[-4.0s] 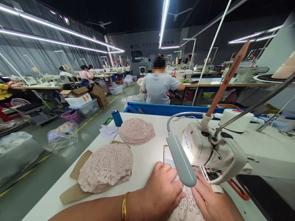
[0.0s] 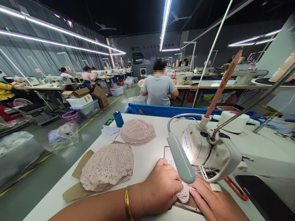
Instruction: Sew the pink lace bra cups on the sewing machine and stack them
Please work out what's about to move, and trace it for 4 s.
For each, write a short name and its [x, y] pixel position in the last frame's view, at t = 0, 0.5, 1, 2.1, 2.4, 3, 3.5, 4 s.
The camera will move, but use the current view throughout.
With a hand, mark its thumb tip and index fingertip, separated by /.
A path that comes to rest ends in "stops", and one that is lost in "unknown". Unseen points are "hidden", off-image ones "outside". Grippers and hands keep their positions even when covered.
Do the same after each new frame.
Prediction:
pink lace bra cup: [183, 189] [185, 182] [183, 181] [181, 183] [181, 182] [178, 175] [175, 169] [178, 169]
left hand: [176, 191]/[175, 192] [179, 179]/[185, 186] unknown
right hand: [195, 190]/[188, 187] [193, 186]/[185, 180] [192, 184]/[184, 175] [194, 199]/[187, 194] [194, 197]/[185, 188] [194, 191]/[183, 183] [192, 189]/[185, 174] [193, 188]/[187, 176]

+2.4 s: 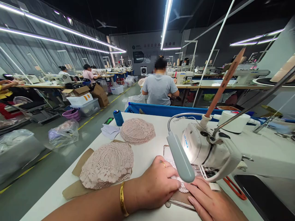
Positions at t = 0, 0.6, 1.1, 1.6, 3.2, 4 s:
pink lace bra cup: [180, 181] [178, 173] [175, 168] [177, 168] [184, 203] [186, 199]
left hand: [177, 188]/[174, 188] [177, 185]/[173, 187] [177, 176]/[172, 181] [173, 176]/[171, 180] [180, 195]/[174, 193] unknown
right hand: [193, 196]/[184, 187] [193, 190]/[183, 182] [191, 187]/[184, 173] [192, 187]/[186, 175] [201, 199]/[186, 196] [201, 199]/[185, 189]

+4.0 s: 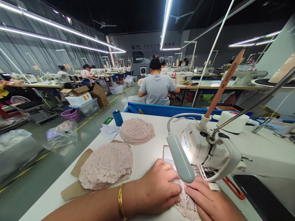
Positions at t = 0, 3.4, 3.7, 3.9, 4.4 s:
pink lace bra cup: [186, 200] [170, 196] [173, 199] [173, 200] [179, 203]
right hand: [201, 199]/[184, 189] [189, 199]/[182, 203] [186, 196]/[183, 202] [187, 189]/[185, 191] [188, 190]/[186, 190]

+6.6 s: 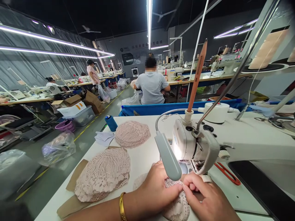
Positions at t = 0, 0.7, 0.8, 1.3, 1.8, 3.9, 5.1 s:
pink lace bra cup: [177, 203] [178, 200] [178, 201] [178, 194] [176, 193] [178, 179] [169, 167]
left hand: [182, 187]/[179, 190] [177, 185]/[179, 188] [177, 185]/[177, 188] [176, 181]/[174, 181] [175, 179]/[174, 180] [178, 183]/[180, 185] [176, 190]/[170, 192]
right hand: [185, 183]/[186, 190] [185, 181]/[180, 180] [185, 183]/[181, 182] [191, 184]/[182, 173] [189, 181]/[182, 169] [185, 183]/[182, 188] [193, 188]/[181, 181]

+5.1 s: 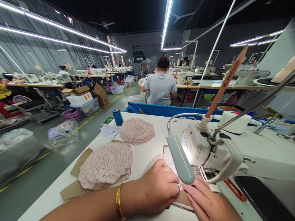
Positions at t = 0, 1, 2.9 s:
pink lace bra cup: [171, 169] [168, 161] [185, 193]
left hand: [178, 192]/[171, 194] [174, 185]/[169, 190] [177, 191]/[172, 192]
right hand: [195, 193]/[183, 185] [195, 192]/[181, 182] [197, 193]/[188, 191]

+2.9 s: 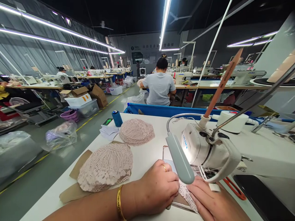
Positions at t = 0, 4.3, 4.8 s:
pink lace bra cup: [185, 193] [136, 132] [136, 132]
pink lace bra cup: [106, 165] [111, 171] [130, 173]
left hand: [177, 191]/[172, 193] [114, 190]/[111, 185] [136, 162]/[136, 168]

